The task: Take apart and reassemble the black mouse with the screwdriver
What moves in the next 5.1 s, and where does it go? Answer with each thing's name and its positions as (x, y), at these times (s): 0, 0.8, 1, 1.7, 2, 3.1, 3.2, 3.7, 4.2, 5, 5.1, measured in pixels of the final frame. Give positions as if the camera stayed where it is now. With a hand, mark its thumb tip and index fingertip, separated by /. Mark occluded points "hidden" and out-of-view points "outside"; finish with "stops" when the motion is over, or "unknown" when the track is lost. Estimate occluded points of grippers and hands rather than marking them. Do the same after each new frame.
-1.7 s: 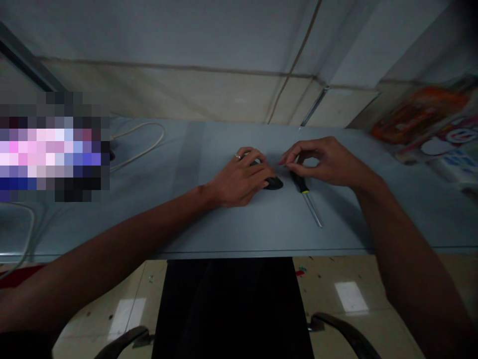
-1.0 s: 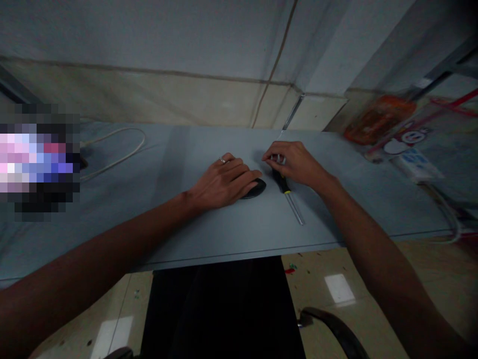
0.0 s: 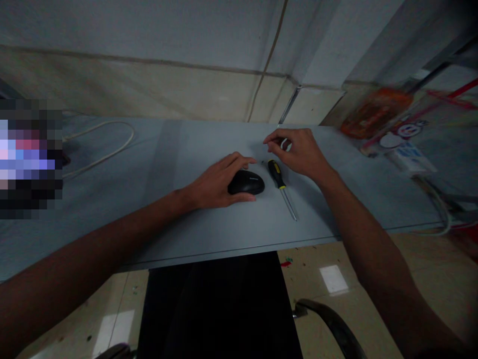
black mouse top shell: (246, 182) (247, 175) (242, 164) (237, 163) (229, 166) stops
green and orange circuit board: hidden (240, 187) (240, 187) (240, 187) (242, 181) (250, 156) (249, 157) (249, 157) (249, 157) (249, 154) (250, 153)
left hand: (256, 204)/(257, 165) (252, 199)/(255, 154) (250, 174)/(249, 146) (244, 166)/(242, 149) (249, 188)/(245, 184) (250, 171)/(242, 147) (250, 171)/(243, 150) (247, 167)/(244, 150) (245, 167)/(243, 150) (246, 164)/(241, 146) (246, 164)/(241, 146)
right hand: (270, 146)/(263, 145) (255, 187)/(250, 166) (252, 175)/(248, 156) (262, 147)/(261, 150) (261, 149)/(260, 151) (256, 159)/(255, 152) (255, 162)/(253, 153) (257, 151)/(258, 155) (258, 153)/(256, 157) (253, 163)/(252, 147) (252, 166)/(251, 146)

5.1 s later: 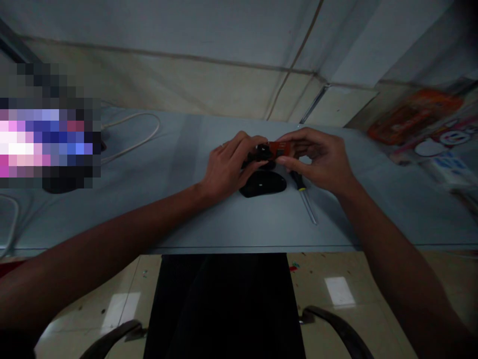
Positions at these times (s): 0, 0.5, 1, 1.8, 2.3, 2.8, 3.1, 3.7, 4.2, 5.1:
green and orange circuit board: (273, 151) (275, 157) (280, 156) (280, 153) (279, 152) (273, 147) (274, 147) (275, 152) (274, 155) (283, 138)
left hand: (269, 162)/(265, 143) (272, 167)/(263, 152) (271, 168)/(268, 140) (271, 168)/(264, 143) (270, 167)/(263, 143) (269, 161)/(259, 141) (274, 170)/(262, 137) (272, 167)/(262, 143) (273, 171)/(265, 145) (274, 191)/(268, 140)
right hand: (275, 164)/(275, 143) (273, 169)/(268, 155) (283, 163)/(286, 174) (275, 172)/(284, 147) (275, 172)/(278, 145) (274, 160)/(275, 133) (282, 152)/(283, 156) (278, 164)/(274, 146) (274, 167)/(268, 148) (282, 150)/(279, 129)

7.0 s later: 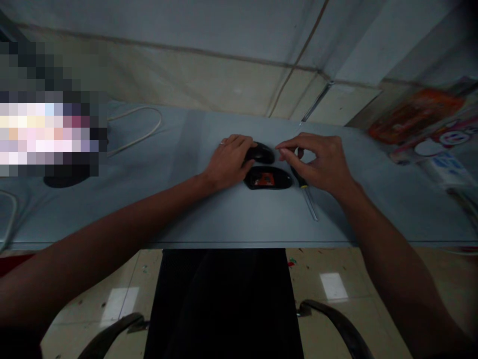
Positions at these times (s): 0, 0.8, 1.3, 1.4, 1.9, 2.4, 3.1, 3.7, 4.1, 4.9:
black mouse top shell: (256, 154) (271, 170) (271, 172) (270, 172) (269, 171) (267, 164) (268, 158) (265, 157) (262, 156) (255, 155)
black mouse base: (268, 178) (271, 185) (270, 182) (270, 183) (268, 181) (268, 174) (268, 166) (266, 168) (262, 167) (255, 166)
left hand: (249, 160)/(256, 147) (276, 196)/(274, 148) (267, 189)/(275, 151) (266, 188)/(274, 152) (264, 185)/(271, 154) (260, 181)/(263, 151) (267, 165)/(267, 142) (271, 157)/(269, 155) (268, 155)/(265, 155) (263, 151)/(257, 156)
right hand: (281, 152)/(276, 152) (279, 183)/(267, 162) (274, 184)/(263, 170) (274, 186)/(262, 170) (273, 183)/(261, 169) (268, 176)/(258, 161) (265, 169)/(260, 150) (286, 163)/(278, 164) (284, 160)/(281, 167) (272, 165)/(271, 166)

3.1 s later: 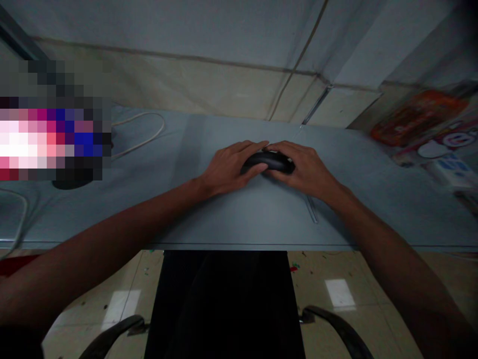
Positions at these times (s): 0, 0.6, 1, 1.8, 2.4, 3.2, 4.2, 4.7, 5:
black mouse top shell: (268, 160) (265, 159) (261, 158) (254, 157) (260, 160) hidden hidden hidden hidden
black mouse base: (269, 169) (267, 170) (262, 169) (256, 168) (262, 170) (267, 173) (268, 176) stops
black and yellow screwdriver: (308, 199) (308, 199) (308, 199) (308, 199) (308, 199) (304, 189) (323, 127) stops
left hand: (268, 167)/(267, 144) (271, 159)/(269, 157) (268, 157)/(265, 157) (263, 153)/(257, 158) (267, 161)/(260, 160) (275, 191)/(283, 171) (272, 190)/(283, 174) stops
right hand: (265, 171)/(260, 152) (287, 165)/(279, 166) (285, 162)/(282, 169) (272, 167)/(272, 168) (277, 176)/(275, 161) (293, 182)/(283, 163) (315, 130)/(355, 90) (314, 131)/(353, 92) (306, 142)/(365, 84)

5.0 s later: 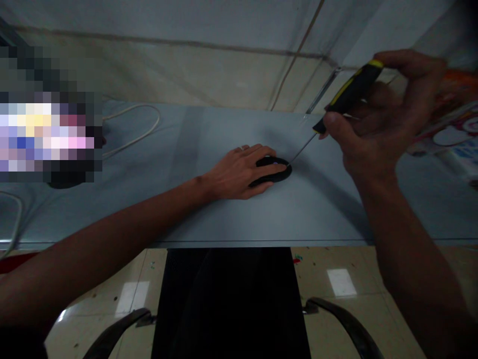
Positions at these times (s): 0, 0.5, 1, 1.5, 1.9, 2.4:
right hand: (311, 131)/(383, 59) (306, 137)/(388, 59) (326, 119)/(383, 62) (325, 121)/(372, 68) (321, 126)/(379, 66) (313, 134)/(372, 70)

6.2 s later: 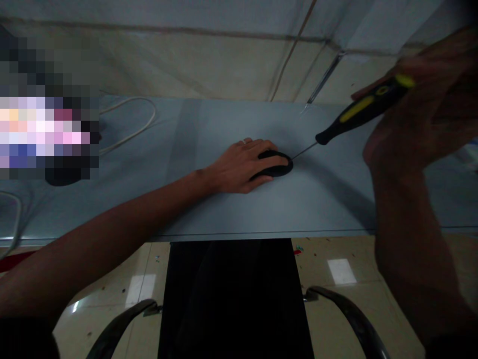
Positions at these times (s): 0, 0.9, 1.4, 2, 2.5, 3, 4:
black and yellow screwdriver: (346, 122) (336, 118) (335, 118) (341, 121) stops
right hand: (410, 86)/(400, 70) (405, 88)/(395, 65) (378, 101)/(412, 65) (369, 114)/(395, 79) (357, 112)/(388, 86) (373, 105)/(389, 77) (355, 88)/(363, 61)

